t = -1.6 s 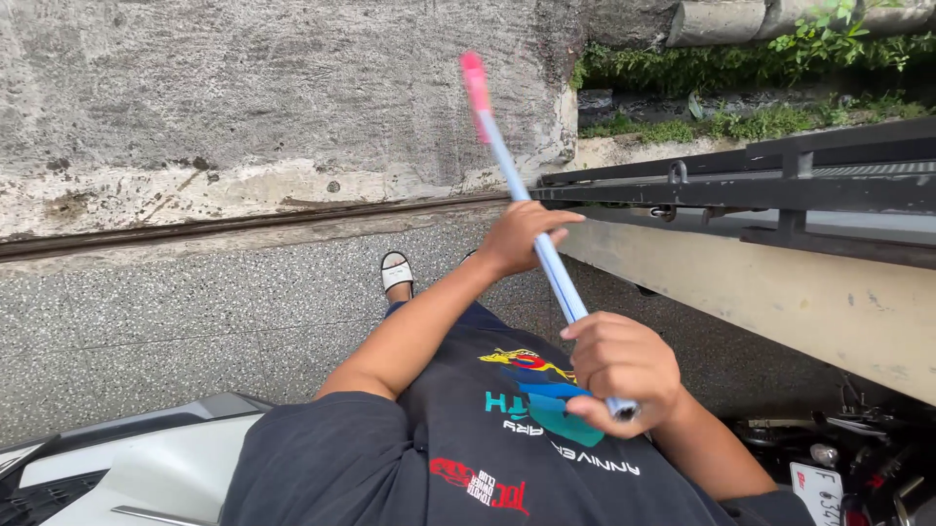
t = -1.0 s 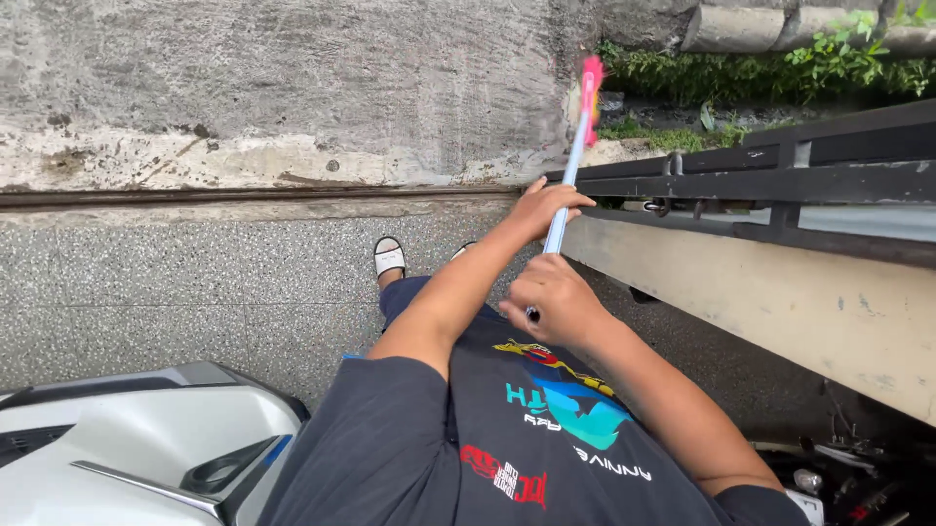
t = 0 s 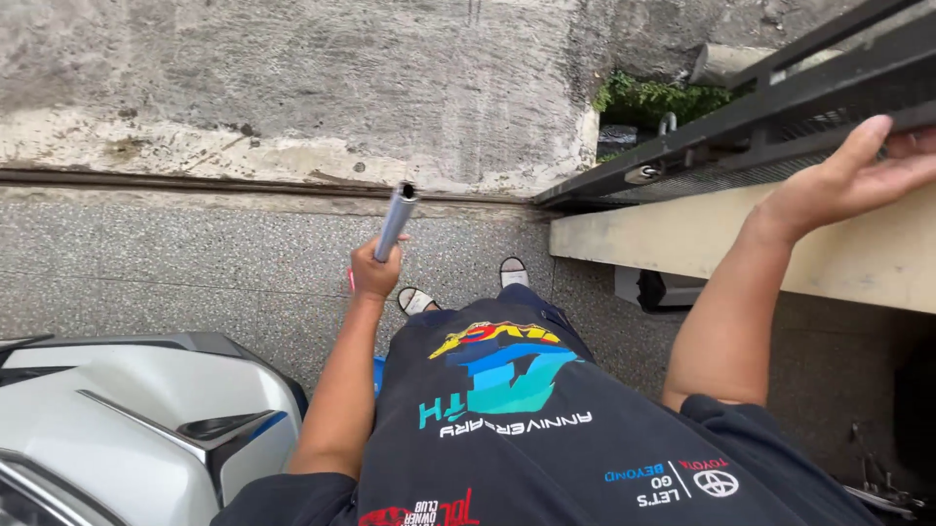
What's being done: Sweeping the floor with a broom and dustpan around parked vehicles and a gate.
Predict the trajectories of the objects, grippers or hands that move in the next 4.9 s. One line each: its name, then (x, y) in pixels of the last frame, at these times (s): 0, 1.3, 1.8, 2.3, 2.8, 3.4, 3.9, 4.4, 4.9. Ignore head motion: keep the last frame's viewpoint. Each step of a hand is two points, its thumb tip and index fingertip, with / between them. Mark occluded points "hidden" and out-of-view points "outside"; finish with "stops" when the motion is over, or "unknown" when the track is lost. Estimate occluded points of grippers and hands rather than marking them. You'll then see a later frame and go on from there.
pink broom with light blue handle: (380, 254) (423, 191) (373, 241) (328, 268) (301, 274) (235, 367) (131, 409) outside outside
black perforated metal gate: (746, 146) (906, 67) (787, 60) (695, 38) (625, 10) outside (94, 4) outside outside
left hand: (395, 242)/(403, 233) (437, 176)/(447, 164) (376, 216)/(382, 208) (321, 242)/(325, 232) (289, 249)/(294, 239) (210, 353)/(209, 343) (111, 395)/(108, 384) outside outside
right hand: (888, 129)/(932, 123) (671, 120)/(785, 68) (549, 121)/(639, 56) (468, 103)/(534, 28) (371, 98)/(409, 20) (47, 73)/outside outside outside outside

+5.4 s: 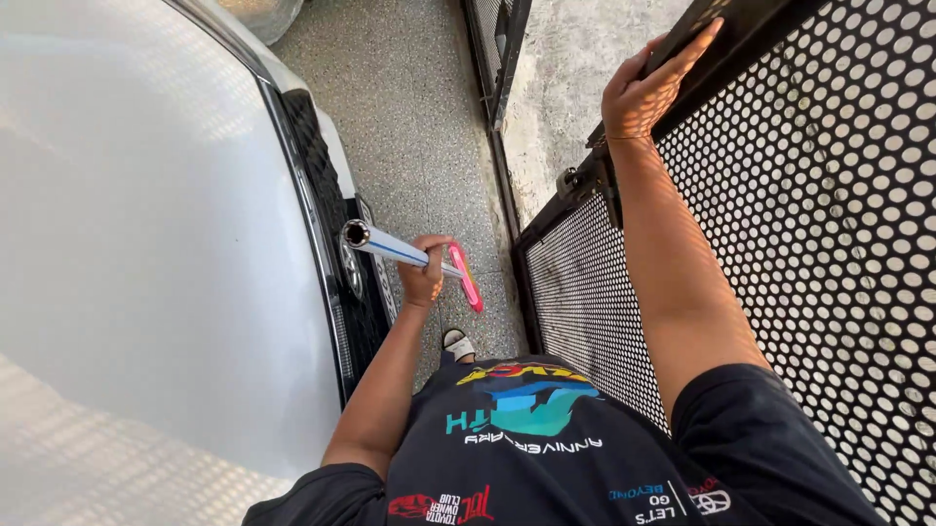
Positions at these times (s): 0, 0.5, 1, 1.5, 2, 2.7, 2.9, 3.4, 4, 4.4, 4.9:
pink broom with light blue handle: (426, 260) (386, 149) (382, 61) (392, 10) outside outside outside outside (380, 6) outside outside
black perforated metal gate: (753, 263) (715, 73) outside outside outside (619, 46) stops
left hand: (439, 245)/(445, 243) (397, 133)/(403, 131) (393, 42)/(399, 40) outside outside outside outside outside (397, 10)/(405, 5) outside outside
right hand: (648, 54)/(714, 38) outside outside outside outside (516, 12)/outside outside outside outside outside outside

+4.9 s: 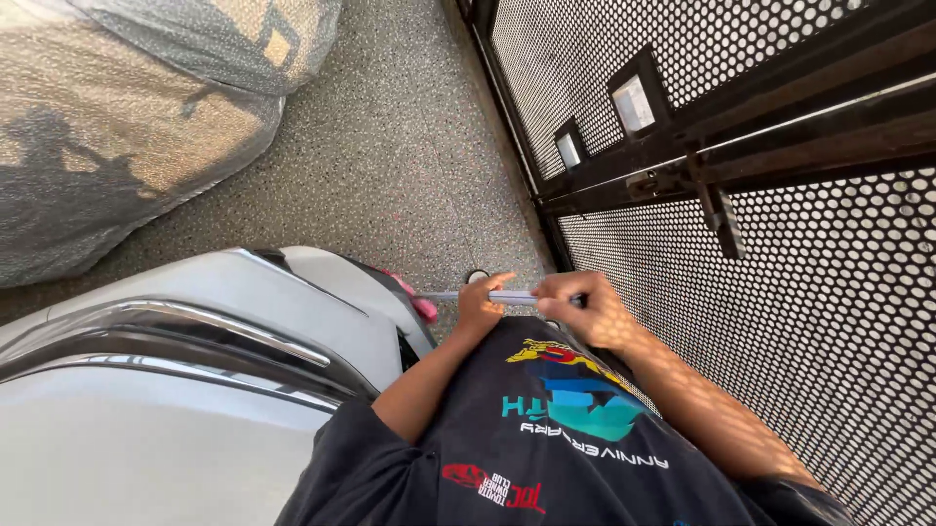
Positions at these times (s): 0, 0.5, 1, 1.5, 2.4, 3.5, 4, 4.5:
pink broom with light blue handle: (480, 297) (494, 194) (513, 272) (540, 276) (442, 197) outside outside outside
left hand: (504, 295)/(515, 270) (518, 215)/(504, 214) (525, 255)/(512, 266) (567, 277)/(547, 274) (493, 196)/(471, 208) (384, 19)/(373, 23) outside outside
right hand: (542, 307)/(569, 316) (499, 316)/(528, 311) (537, 326)/(569, 323) (628, 378)/(660, 379) (508, 270)/(540, 257) outside outside outside

